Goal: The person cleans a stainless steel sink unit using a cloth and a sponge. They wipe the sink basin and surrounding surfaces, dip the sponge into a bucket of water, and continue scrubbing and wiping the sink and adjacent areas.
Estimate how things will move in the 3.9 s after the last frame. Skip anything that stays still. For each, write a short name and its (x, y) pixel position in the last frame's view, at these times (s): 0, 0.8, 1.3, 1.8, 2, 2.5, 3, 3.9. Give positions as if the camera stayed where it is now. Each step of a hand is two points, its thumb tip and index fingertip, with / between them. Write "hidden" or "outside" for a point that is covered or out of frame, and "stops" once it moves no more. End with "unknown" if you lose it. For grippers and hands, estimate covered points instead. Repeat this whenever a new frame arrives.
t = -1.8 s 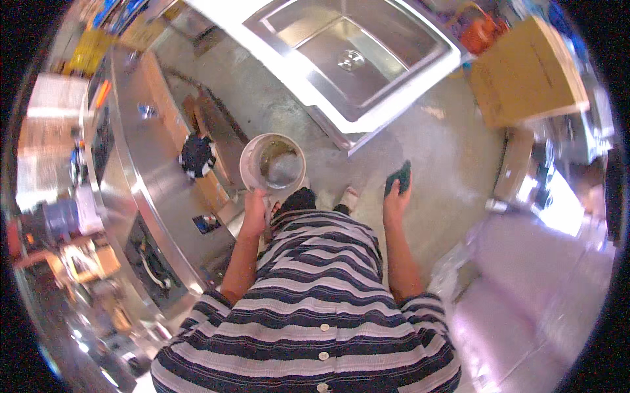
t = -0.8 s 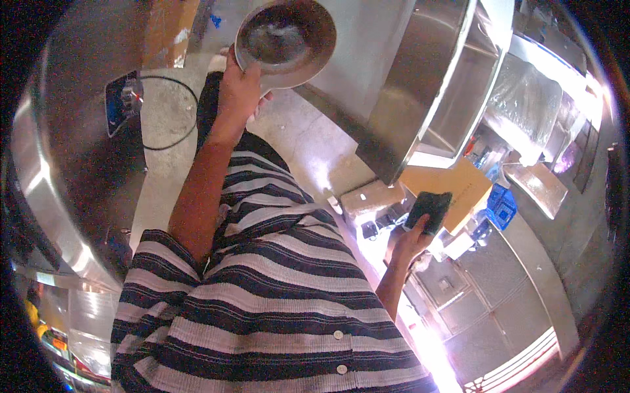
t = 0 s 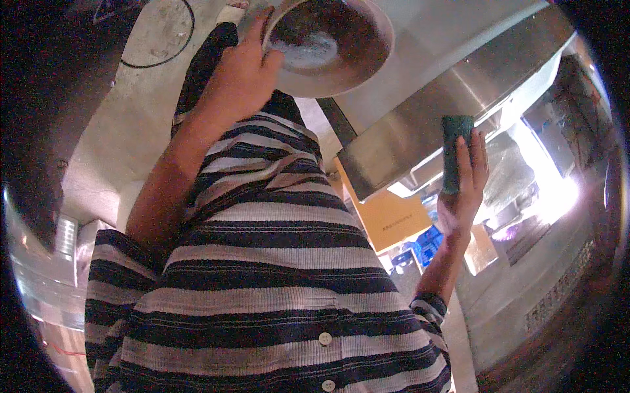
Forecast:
round plastic water scoop with handle: (328, 44) (319, 137) (280, 145) (269, 120) (244, 97) (195, 80) (317, 18) outside
dark green scouring sponge: (457, 152) (332, 159) (310, 201) (244, 155) (230, 161) (193, 96) (307, 32) outside
left hand: (273, 52)/(268, 22) (276, 164)/(250, 121) (244, 180)/(221, 137) (225, 158)/(209, 120) (204, 139)/(195, 102) (165, 126)/(160, 92) (286, 41)/(275, 13) unknown
right hand: (452, 169)/(458, 137) (365, 165)/(314, 158) (334, 201)/(297, 196) (288, 166)/(245, 152) (256, 177)/(231, 146) (217, 45)/(227, 10) (409, 33)/(389, 40) outside

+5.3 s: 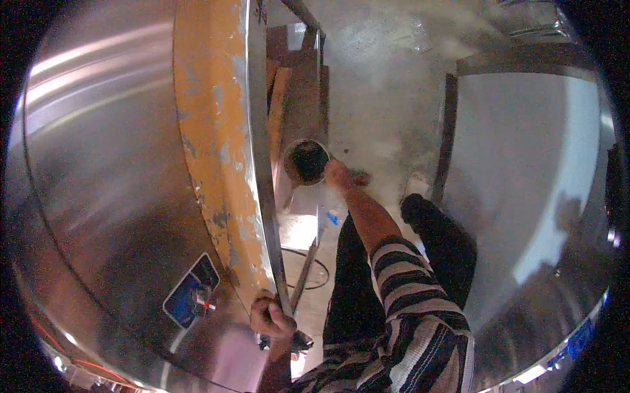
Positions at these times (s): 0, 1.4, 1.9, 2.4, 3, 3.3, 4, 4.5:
black and white cloth: (293, 342) (293, 342) (290, 335) outside (447, 383) outside (430, 372) outside
left hand: (272, 302)/(269, 299) (296, 332)/(285, 317) (291, 328)/(288, 332) outside outside outside outside outside/(495, 389)
right hand: (327, 169)/(329, 168) (408, 184)/(408, 172) (248, 305)/(248, 286) outside/(396, 388) (442, 388)/(430, 381) outside/(418, 388) (424, 379)/(433, 368) outside/(432, 392)

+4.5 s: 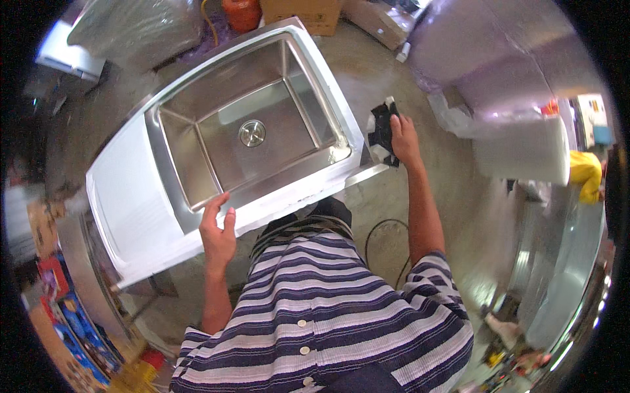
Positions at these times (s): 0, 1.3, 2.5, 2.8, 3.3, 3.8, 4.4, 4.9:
black and white cloth: (384, 132) (323, 157) (341, 154) (332, 137) (343, 159) (383, 155) (262, 207) (159, 263)
left hand: (229, 210)/(225, 196) (300, 250)/(288, 244) (288, 209)/(276, 199) (299, 195)/(288, 184) (304, 219)/(292, 209) (286, 249)/(274, 240) (207, 316)/(199, 313) (186, 325)/(184, 322)
right hand: (388, 118)/(388, 117) (343, 171)/(319, 168) (347, 152)/(344, 138) (336, 137)/(338, 121) (351, 156)/(344, 148) (389, 156)/(380, 157) (246, 221)/(248, 203) (153, 267)/(144, 258)

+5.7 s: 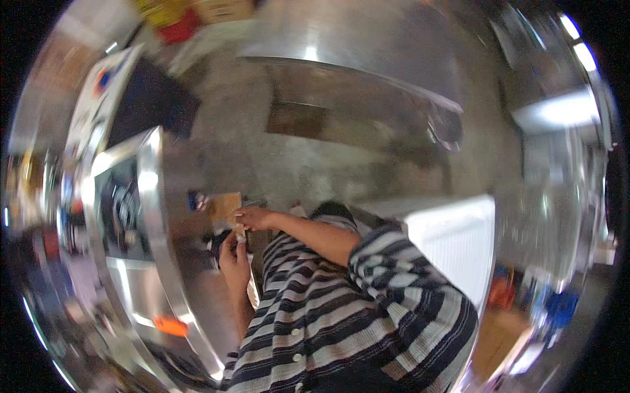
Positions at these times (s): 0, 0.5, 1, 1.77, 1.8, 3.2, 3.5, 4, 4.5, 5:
left hand: (239, 243)/(233, 233) (246, 107)/(244, 104) (276, 70)/(281, 70) (358, 104)/(367, 111) (368, 115)/(376, 121) (428, 288)/(458, 282) (445, 279)/(472, 275) (419, 303)/(448, 297) (410, 311)/(438, 299) (404, 315)/(434, 304)
right hand: (230, 216)/(233, 201) (272, 125)/(278, 132) (313, 100)/(305, 108) (298, 231)/(297, 226) (299, 237)/(299, 231) (256, 277)/(246, 279) (253, 280)/(245, 283) (260, 294)/(250, 287) (256, 288)/(252, 284) (256, 293)/(251, 283)

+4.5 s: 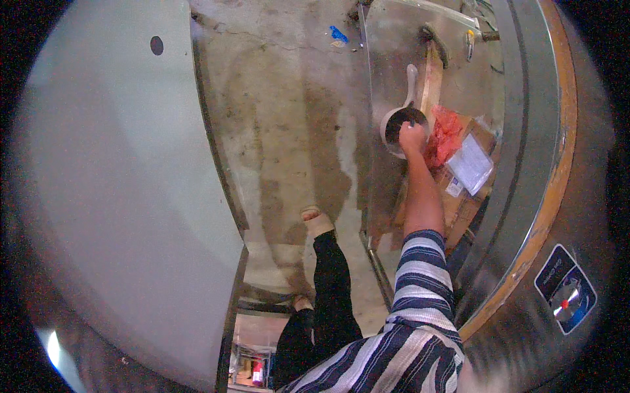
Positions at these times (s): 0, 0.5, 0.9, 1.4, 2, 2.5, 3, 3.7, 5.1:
dark green scouring sponge: (408, 122) (409, 118) (424, 128) (393, 179) (300, 338) outside outside outside (269, 390)
left hand: outside outside outside outside/(109, 373) (124, 371)/(80, 342) (112, 365)/(66, 329) (112, 368)/(70, 324) (114, 372)/(67, 325) outside/(85, 364)
right hand: (406, 121)/(411, 125) (410, 113)/(412, 126) (420, 119)/(435, 129) (386, 172)/(398, 175) (307, 344)/(304, 329) outside/(241, 390) outside outside outside/(268, 389)

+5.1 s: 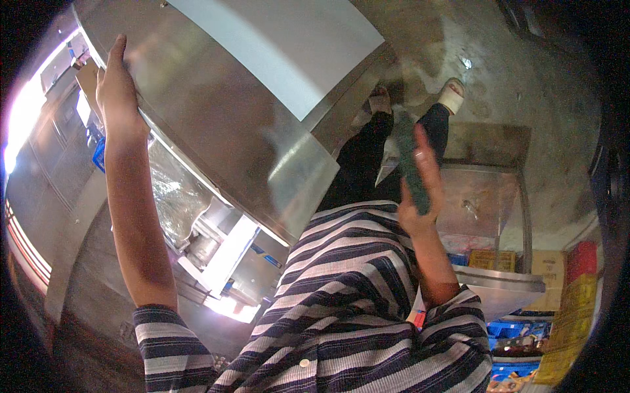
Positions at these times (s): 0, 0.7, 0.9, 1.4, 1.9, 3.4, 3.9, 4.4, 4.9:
dark green scouring sponge: (411, 162) (300, 175) (275, 144) (255, 116) (249, 116) (338, 223) (212, 144) (199, 119) (196, 109)
left hand: (126, 36)/(124, 51) (127, 37)/(121, 58) (129, 34)/(121, 59) (128, 32)/(120, 59) (126, 32)/(118, 57) (128, 29)/(115, 62) (124, 26)/(119, 58) (125, 20)/(119, 52) (125, 25)/(125, 54)
right hand: (396, 179)/(408, 149) (313, 222)/(285, 168) (294, 194)/(265, 137) (280, 167)/(245, 112) (267, 155)/(237, 103) (345, 253)/(328, 213) (234, 181)/(199, 131) (232, 165)/(196, 120) (221, 146)/(190, 104)

